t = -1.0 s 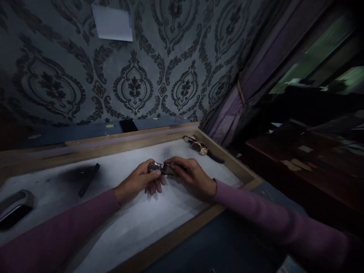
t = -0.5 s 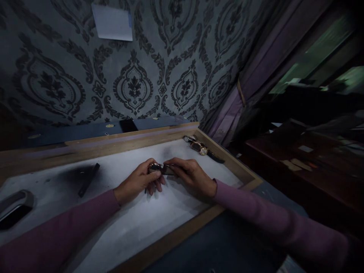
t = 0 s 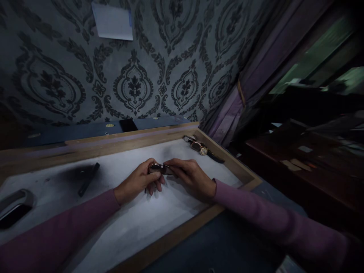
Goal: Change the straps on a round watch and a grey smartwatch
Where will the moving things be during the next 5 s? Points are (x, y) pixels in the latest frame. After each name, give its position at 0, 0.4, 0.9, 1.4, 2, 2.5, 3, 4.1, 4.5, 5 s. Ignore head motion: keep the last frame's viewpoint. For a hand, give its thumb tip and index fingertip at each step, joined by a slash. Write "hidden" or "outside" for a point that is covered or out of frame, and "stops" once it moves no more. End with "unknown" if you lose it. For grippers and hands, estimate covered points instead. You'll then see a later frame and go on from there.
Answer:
right hand: (170, 166)/(163, 169) (170, 167)/(163, 168) (170, 168)/(162, 168) (169, 169)/(161, 169) (168, 169)/(169, 175) (167, 170)/(169, 176) (169, 167)/(163, 166) stops

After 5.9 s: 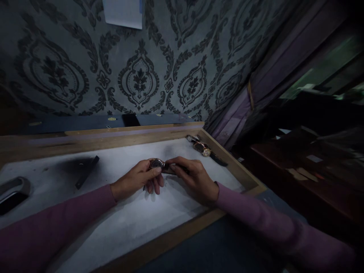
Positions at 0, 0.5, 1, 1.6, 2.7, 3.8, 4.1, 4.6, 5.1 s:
right hand: (171, 165)/(165, 166) (170, 165)/(164, 166) (170, 165)/(164, 166) (169, 168)/(162, 168) (167, 171)/(161, 172) (164, 172)/(166, 173) (167, 172)/(166, 176) (168, 168)/(169, 176) (165, 168)/(166, 179)

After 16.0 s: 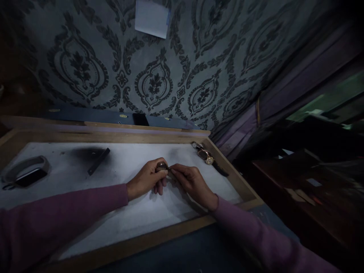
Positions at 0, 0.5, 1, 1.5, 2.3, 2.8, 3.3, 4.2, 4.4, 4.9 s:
round metal watch: (162, 167) (162, 167) (161, 167) (161, 165) (162, 166) (165, 162) (162, 157) (158, 166) (154, 167) (151, 174)
metal mesh watch strap: (172, 174) (171, 174) (171, 173) (172, 172) (174, 172) (174, 171) (172, 173) (192, 178) (189, 178) (189, 183)
left hand: (171, 171)/(168, 172) (172, 173)/(169, 174) (172, 173)/(168, 172) (171, 170)/(167, 170) (169, 176)/(167, 174) (173, 168)/(166, 170) (172, 159)/(165, 161) (153, 169)/(150, 166) (152, 170)/(149, 164) (167, 233)/(161, 233)
right hand: (170, 169)/(170, 181) (171, 171)/(170, 182) (171, 172)/(169, 180) (173, 168)/(169, 176) (177, 166)/(172, 171) (177, 166)/(172, 172) (175, 168)/(169, 171) (208, 171)/(204, 180) (206, 174)/(203, 181) (202, 182)/(201, 186)

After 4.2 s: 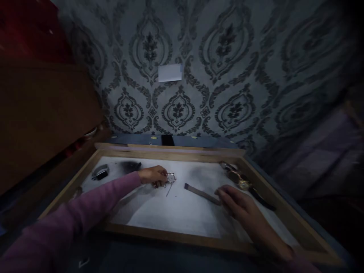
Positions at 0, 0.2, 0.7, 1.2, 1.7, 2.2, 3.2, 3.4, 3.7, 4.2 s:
round metal watch: (171, 178) (168, 179) (162, 182) (162, 182) (162, 182) (162, 182) (174, 175) (174, 175) (177, 175) (178, 172)
metal mesh watch strap: (201, 194) (199, 193) (198, 198) (199, 195) (199, 191) (198, 193) (190, 189) (190, 189) (190, 189) (191, 185)
left hand: (169, 181)/(167, 179) (168, 182)/(167, 177) (171, 232)/(167, 233) (170, 231)/(166, 235) (183, 188)/(186, 187) (186, 187)/(188, 189) (170, 180)/(167, 179) (172, 180)/(168, 178) (174, 181)/(171, 179) (177, 179)/(174, 182)
right hand: (214, 188)/(216, 199) (212, 191)/(215, 200) (208, 198)/(212, 204) (212, 199)/(211, 202) (208, 191)/(212, 198) (199, 182)/(201, 184) (192, 190)/(193, 190) (192, 190)/(193, 191) (190, 189)/(189, 191) (189, 184)/(191, 190)

